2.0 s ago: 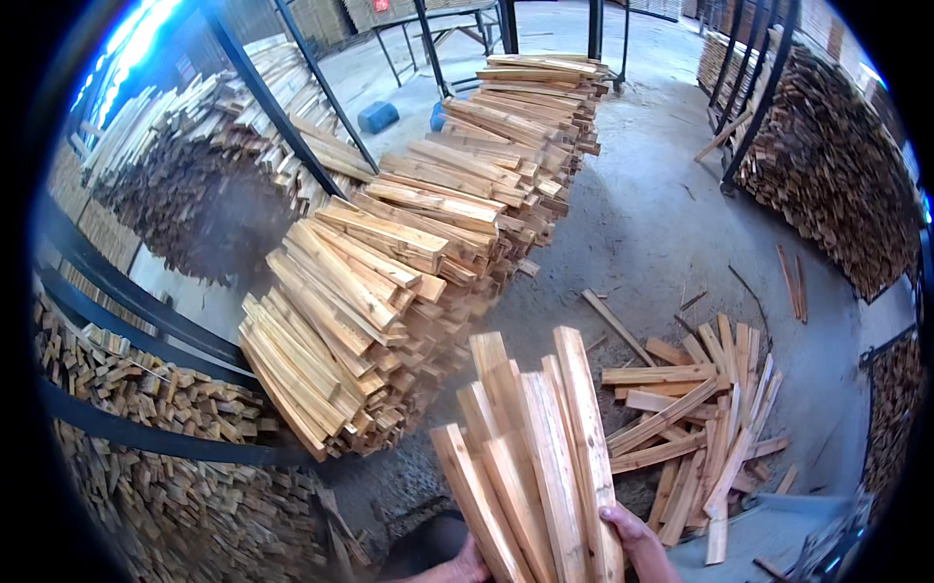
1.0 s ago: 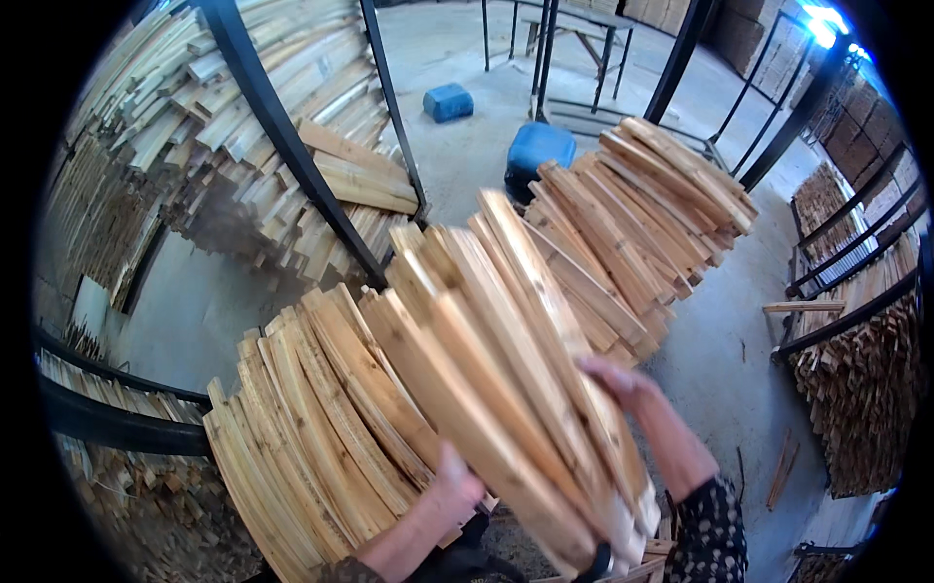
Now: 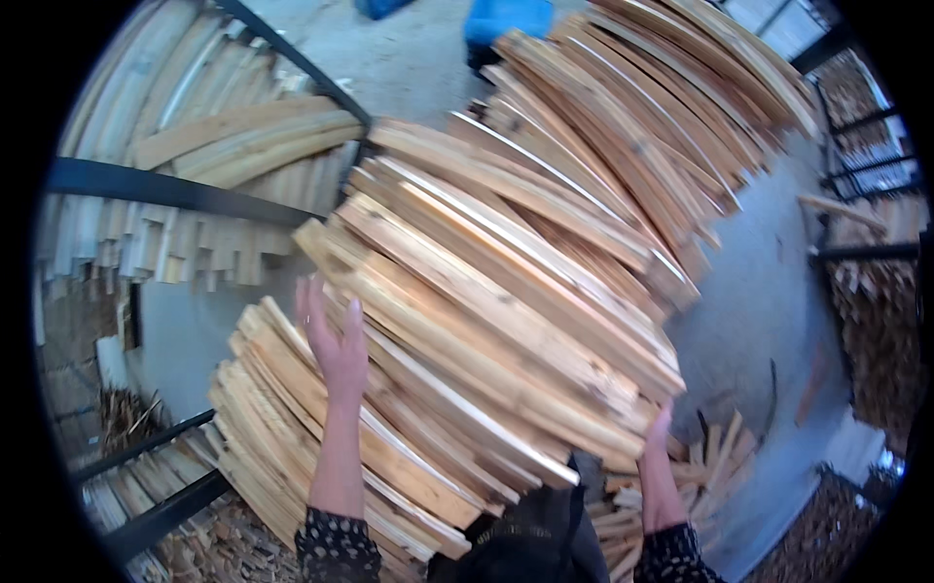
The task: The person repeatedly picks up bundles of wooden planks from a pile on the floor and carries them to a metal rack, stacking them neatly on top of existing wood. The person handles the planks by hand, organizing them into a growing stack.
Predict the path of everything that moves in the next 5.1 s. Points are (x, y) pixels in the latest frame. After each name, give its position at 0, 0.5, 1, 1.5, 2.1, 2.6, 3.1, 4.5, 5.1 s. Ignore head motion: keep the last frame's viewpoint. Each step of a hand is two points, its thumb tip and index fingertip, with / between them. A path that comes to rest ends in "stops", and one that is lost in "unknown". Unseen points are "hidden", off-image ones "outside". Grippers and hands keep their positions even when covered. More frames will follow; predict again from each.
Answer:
bundle of wooden planks: (489, 313) (489, 289) (505, 299) (497, 273) (513, 293) (465, 319) (483, 339) (492, 353) hidden
left hand: (354, 303)/(320, 275) (341, 155)/(341, 163) (316, 155)/(327, 176) (344, 104)/(354, 120) (374, 113)/(387, 128) (296, 193)/(314, 212) (288, 184)/(294, 198) (462, 418)/(463, 381) (479, 568)/(492, 555)
right hand: (671, 393)/(651, 385) (635, 427)/(614, 416) (628, 406)/(600, 407) (689, 357)/(663, 346) (676, 327)/(655, 324) (621, 448)/(587, 440) (602, 467)/(584, 459) (557, 576)/(556, 567) outside

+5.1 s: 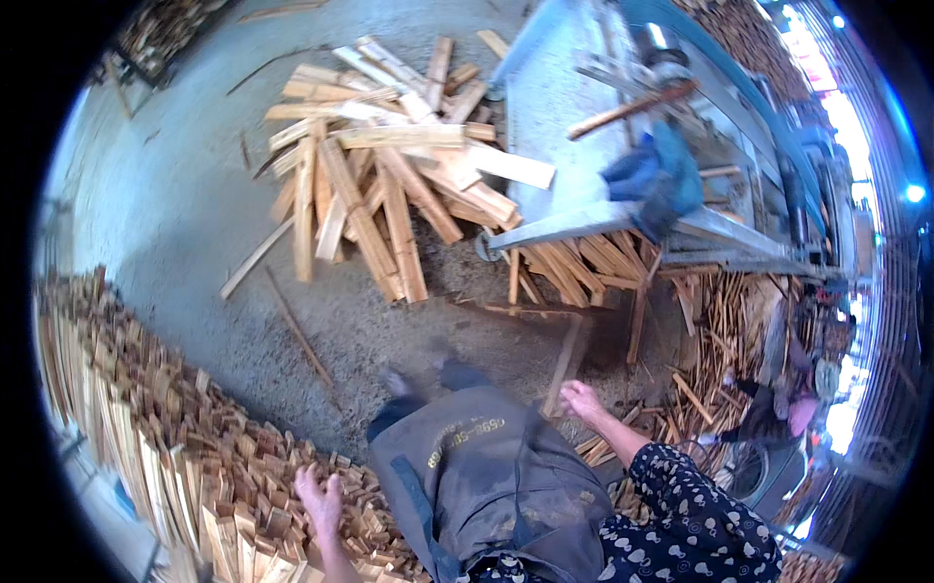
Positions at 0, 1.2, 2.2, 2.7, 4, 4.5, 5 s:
thin wooden strip: (533, 309) (540, 311) (544, 274) (566, 295) (702, 447) hidden hidden
left hand: (334, 480)/(313, 467) (530, 394)/(523, 393) (595, 336)/(592, 339) (519, 322)/(511, 327) (595, 399)/(590, 397) (599, 392)/(593, 387) (583, 376)/(578, 374)
right hand: (562, 391)/(560, 387) (595, 332)/(591, 323) (557, 298)/(550, 290) (584, 325)/(580, 317) (684, 463)/(687, 460) (657, 421)/(652, 411) (639, 320)/(633, 310)

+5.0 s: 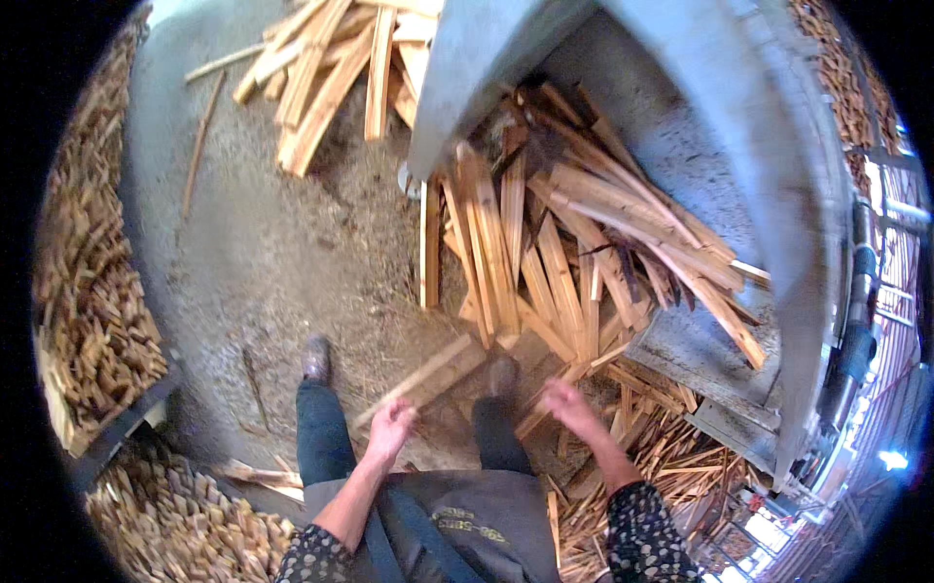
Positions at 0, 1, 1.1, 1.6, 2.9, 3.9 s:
bundle of pale planks: (485, 240) (498, 285) (495, 311) (382, 355) (374, 339) (374, 339)
left hand: (412, 413)/(412, 405) (518, 337)/(504, 330) (524, 377)/(514, 371) (426, 413)/(422, 415) (422, 417)/(422, 416) (442, 284)/(435, 280)
right hand: (544, 399)/(548, 383) (529, 333)/(530, 320) (541, 382)/(539, 365) (432, 428)/(443, 371) (658, 559)/(660, 556) (495, 276)/(504, 276)

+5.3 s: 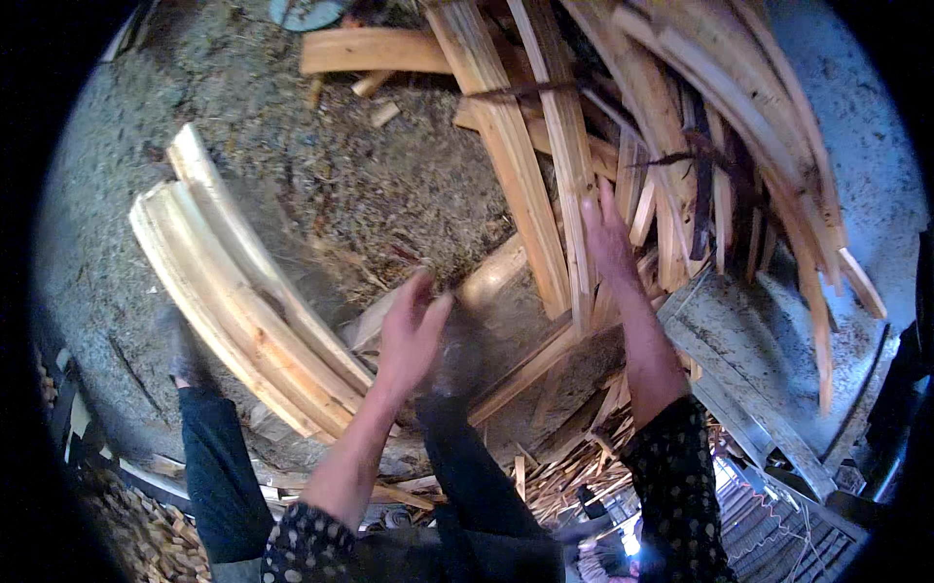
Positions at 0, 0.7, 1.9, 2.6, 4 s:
pair of wooden planks: (540, 160) (331, 306) (258, 310) stops
orange wooden plank: (781, 189) (781, 189) (781, 189) (721, 295) (226, 356)
pale wooden planks: (730, 117) (730, 117) (730, 117) (730, 117) (444, 212)
left hand: (445, 300)/(426, 275) (428, 407)/(404, 383) (273, 392)/(248, 375) (443, 425)/(430, 390) (234, 379)/(232, 367)
right hand: (585, 198)/(603, 183) (418, 382)/(430, 338) (655, 321)/(686, 262) (755, 350)/(757, 308) (425, 206)/(474, 176)

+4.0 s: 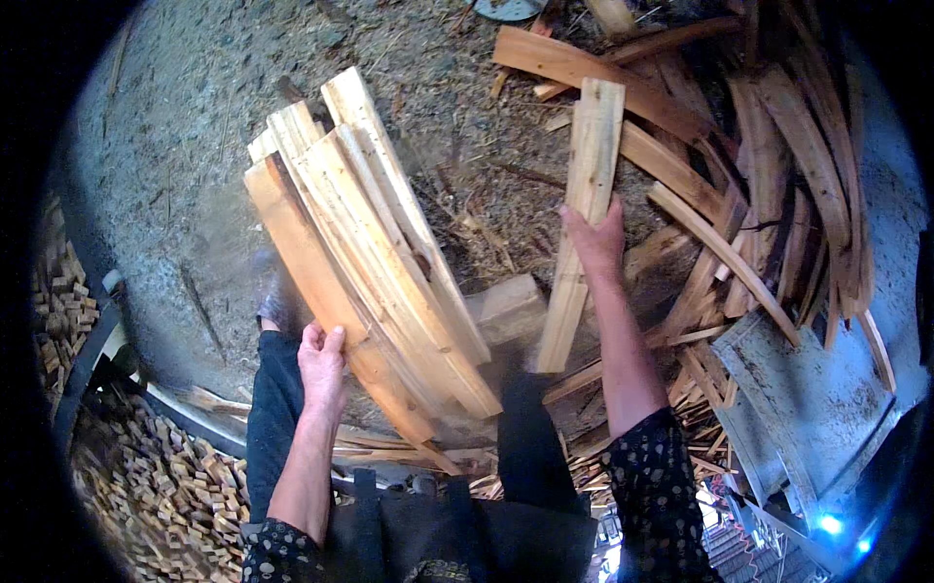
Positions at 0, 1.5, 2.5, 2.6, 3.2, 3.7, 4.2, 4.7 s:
orange wooden plank: (333, 306) (305, 299) hidden hidden hidden hidden hidden hidden
pale wooden planks: (584, 219) (494, 258) (340, 311) (344, 324) stops
narrow wooden stick: (725, 259) (725, 259) (725, 259) (725, 259) (719, 247) (622, 233) (578, 413) hidden
left hand: (339, 330)/(335, 318) (309, 393)/(332, 378) (288, 378)/(304, 356) (302, 378)/(320, 358) (389, 378)/(404, 365) (392, 375)/(411, 365) (384, 381)/(405, 367) (437, 398)/(440, 385)
right hand: (565, 209)/(606, 191) (514, 287)/(519, 251) (382, 352)/(390, 333) (462, 326)/(467, 296) (740, 282)/(777, 253) (646, 305)/(669, 280) (582, 488)/(604, 469) (579, 531)/(604, 516)

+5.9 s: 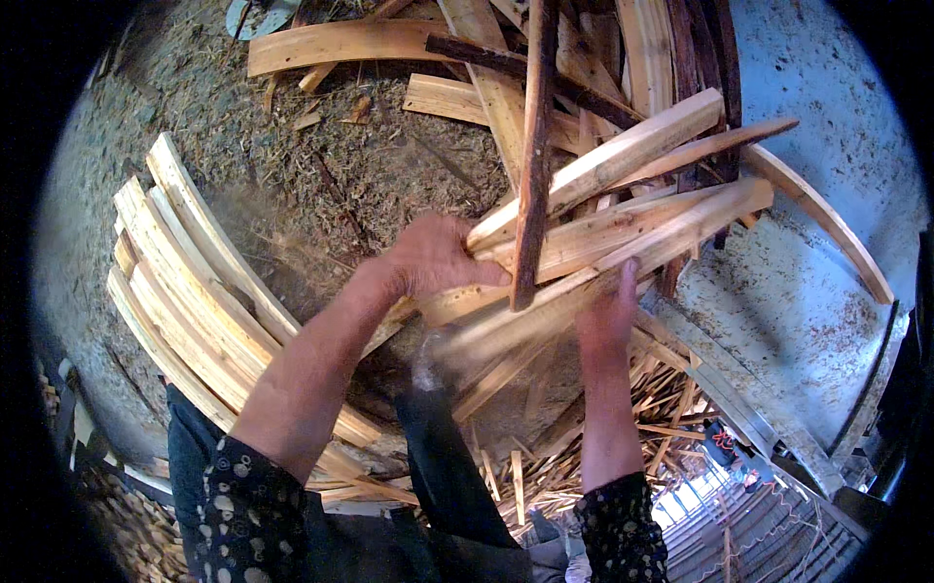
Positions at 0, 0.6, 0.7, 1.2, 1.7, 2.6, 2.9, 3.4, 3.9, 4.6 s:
bundle of flat planks: (591, 233) (493, 498) (467, 562) (419, 509) outside (128, 345) (127, 343) (129, 342) (129, 325) (195, 364)
reddish bark-edged strip: (700, 149) (631, 253) (575, 318) (158, 237) (158, 237) (260, 200) (259, 211) (493, 150) (390, 91) (554, 540)
brown bark-edged strip: hidden hidden hidden (239, 177) (239, 177) (239, 177) (216, 215) (387, 111) (314, 147) (567, 527)
long bark-edged stick: (536, 146) (536, 146) (536, 146) (536, 146) (536, 146) (536, 146) (536, 146) (536, 146) (409, 97) hidden
left hand: (511, 283)/(470, 260) outside/(409, 512) outside/(418, 560) (461, 494)/(428, 432) outside (252, 378)/(188, 380) (254, 382)/(187, 379) (256, 382)/(192, 382) (254, 385)/(189, 382) (220, 361)/(182, 358)
right hand: (632, 269)/(606, 244) (556, 475)/(529, 456) (544, 533)/(514, 507) (500, 486)/(473, 485) outside (347, 270)/(378, 210) (356, 284)/(354, 245) (466, 288)/(505, 241) (346, 129)/(374, 121) (564, 559)/(579, 535)

